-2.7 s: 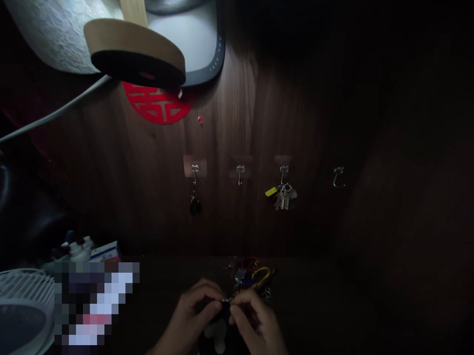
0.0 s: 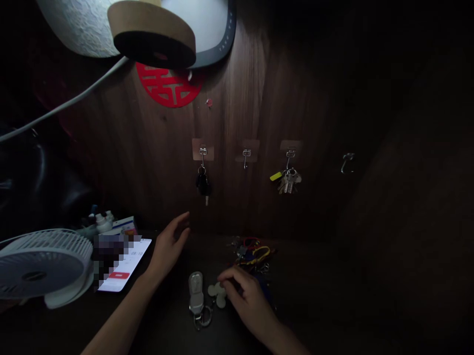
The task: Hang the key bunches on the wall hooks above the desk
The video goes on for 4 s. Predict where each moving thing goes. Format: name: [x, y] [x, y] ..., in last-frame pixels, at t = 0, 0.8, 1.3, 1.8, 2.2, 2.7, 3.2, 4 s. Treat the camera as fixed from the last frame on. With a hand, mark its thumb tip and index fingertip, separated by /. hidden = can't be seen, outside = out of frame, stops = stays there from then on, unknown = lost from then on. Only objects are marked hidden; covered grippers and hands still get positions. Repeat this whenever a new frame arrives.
Mickey-shaped keychain with metal clipper: [206, 298] [208, 290] [205, 277] [209, 274] [209, 272] [214, 268] [218, 272] [216, 272]
left hand: [189, 228]/[189, 213] [192, 304]/[211, 289] [192, 289]/[200, 276] [203, 285]/[214, 271] [207, 285]/[216, 271] [207, 285]/[216, 265] [220, 289]/[228, 268] [217, 260]/[215, 274]
right hand: [225, 281]/[218, 285] [227, 275]/[220, 278] [223, 288]/[222, 296] [221, 287]/[218, 289] [224, 282]/[220, 283] [228, 267]/[227, 273] [227, 265]/[225, 272] [231, 257]/[221, 268]

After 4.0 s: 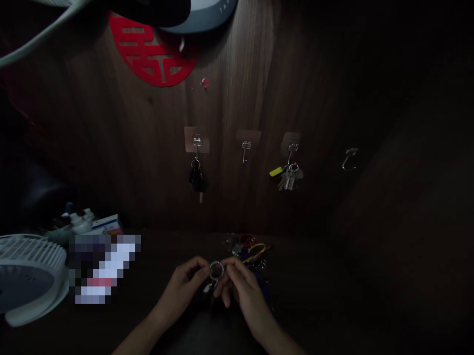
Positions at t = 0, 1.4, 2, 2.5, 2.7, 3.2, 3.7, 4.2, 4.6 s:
Mickey-shaped keychain with metal clipper: [213, 282] [216, 281] [186, 188] [196, 176] [194, 176] [193, 185] stops
key bunch with yellow cord loop: [254, 254] [254, 254] [254, 254] [254, 254] [254, 254] [254, 254] [254, 254] [254, 254] [245, 259]
left hand: [213, 266]/[211, 280] [211, 255]/[212, 263] [182, 166]/[181, 172] [192, 151]/[190, 158] [192, 150]/[191, 157] [194, 161]/[193, 165] [188, 201]/[192, 198] [208, 258]/[214, 254] [222, 285]/[230, 287]
right hand: [229, 261]/[217, 273] [231, 271]/[223, 265] [235, 272]/[224, 273] [232, 270]/[223, 273] [230, 270]/[222, 273] [226, 272]/[220, 276] [226, 275]/[220, 278] [227, 273]/[222, 273] [252, 254]/[248, 253]

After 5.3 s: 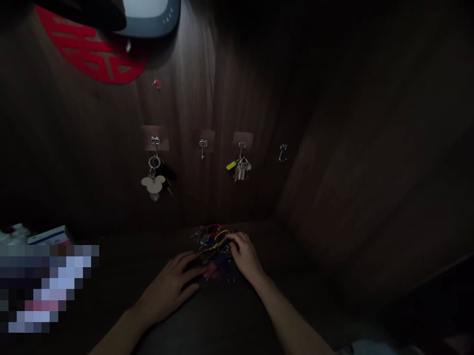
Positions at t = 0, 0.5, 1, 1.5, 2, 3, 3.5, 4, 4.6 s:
small blue key fob: [229, 273] [229, 273] [229, 273] [229, 276] [219, 249] [205, 273] [209, 246] [218, 216] [204, 166]
key bunch with pink tag and carabiner: [211, 268] [211, 268] [211, 268] [194, 276] [200, 276] [196, 278] [193, 279] [180, 286] [180, 286]
left hand: [197, 285]/[209, 270] [194, 278]/[198, 278] [203, 291]/[212, 270] [188, 270]/[190, 269] [196, 272]/[202, 270] [199, 276]/[201, 278] [190, 267]/[193, 270] [179, 256]/[183, 260] [180, 254]/[182, 263]
right hand: [233, 242]/[224, 237] [234, 247]/[224, 233] [233, 249]/[225, 250] [231, 287]/[225, 279] [225, 249]/[227, 251] [204, 269]/[201, 270] [213, 255]/[214, 260] [216, 203]/[218, 206] [202, 157]/[203, 154]

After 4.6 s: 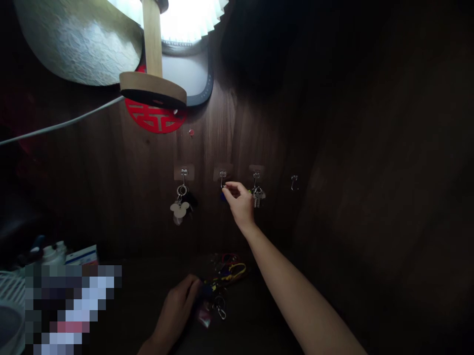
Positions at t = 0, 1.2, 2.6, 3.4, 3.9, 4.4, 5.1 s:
clasp keychain with red-brown charm: hidden hidden [229, 303] [229, 303] [213, 289] [222, 284] [226, 280]
key bunch with pink tag and carabiner: [209, 305] [209, 305] [209, 305] [203, 304] [188, 298] [186, 297] [182, 294]
key bunch with yellow cord loop: [233, 272] [233, 272] [235, 284] [249, 282] [264, 276] stops
key bunch with red cord: [224, 259] [224, 259] [224, 259] [243, 264] [249, 263] stops
left hand: [200, 281]/[201, 293] [203, 286]/[204, 296] [195, 295]/[199, 292] [192, 292]/[198, 292] [174, 298]/[190, 289] [201, 302]/[215, 288] [202, 288]/[209, 280]
right hand: [224, 188]/[224, 185] [233, 229]/[228, 223] [245, 274]/[248, 281] [250, 266]/[252, 276] [217, 299]/[214, 293] [216, 282]/[220, 289] [220, 273]/[223, 281]

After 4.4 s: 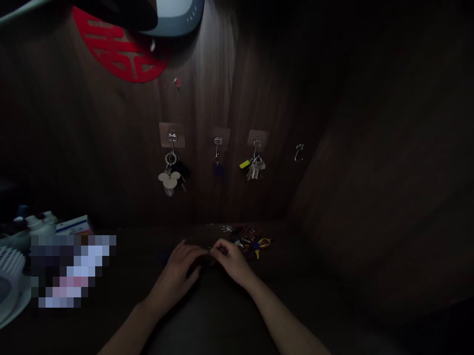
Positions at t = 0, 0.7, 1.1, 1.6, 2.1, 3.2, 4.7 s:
left hand: [195, 267]/[208, 254] [195, 255]/[202, 248] [192, 252]/[194, 246] [193, 252]/[198, 242] [210, 265]/[217, 269] [212, 272]/[215, 260] [209, 264]/[215, 262]
right hand: [209, 249]/[213, 256] [213, 242]/[216, 249] [210, 247]/[208, 250] [206, 254]/[204, 255] [218, 239]/[220, 236] [211, 247]/[217, 245] [218, 237]/[221, 234]

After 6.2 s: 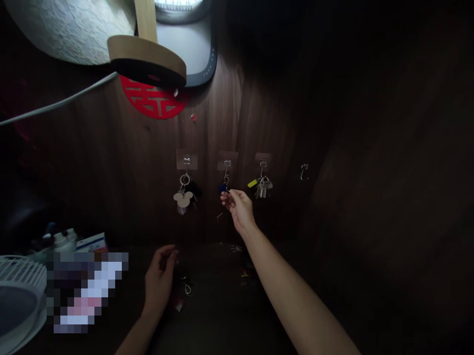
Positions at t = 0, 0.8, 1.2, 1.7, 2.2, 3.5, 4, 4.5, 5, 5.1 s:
key bunch with pink tag and carabiner: [182, 292] [182, 292] [182, 292] [182, 292] [188, 288] [199, 289] [201, 292] [203, 285] stops
left hand: [177, 250]/[174, 246] [175, 251]/[172, 247] [179, 258]/[181, 256] [177, 268]/[183, 267] [186, 292]/[196, 284] [198, 266]/[196, 271] [202, 271]/[202, 274] [208, 286]/[205, 267] [204, 276]/[208, 275] [203, 272]/[206, 272]
right hand: [230, 189]/[233, 192] [233, 231]/[229, 231] [228, 256]/[226, 259] [227, 260]/[224, 263] [224, 263]/[220, 265] [209, 280]/[204, 267] [212, 273]/[210, 274] [209, 269]/[212, 265] [215, 265]/[212, 269] [214, 269]/[211, 266]

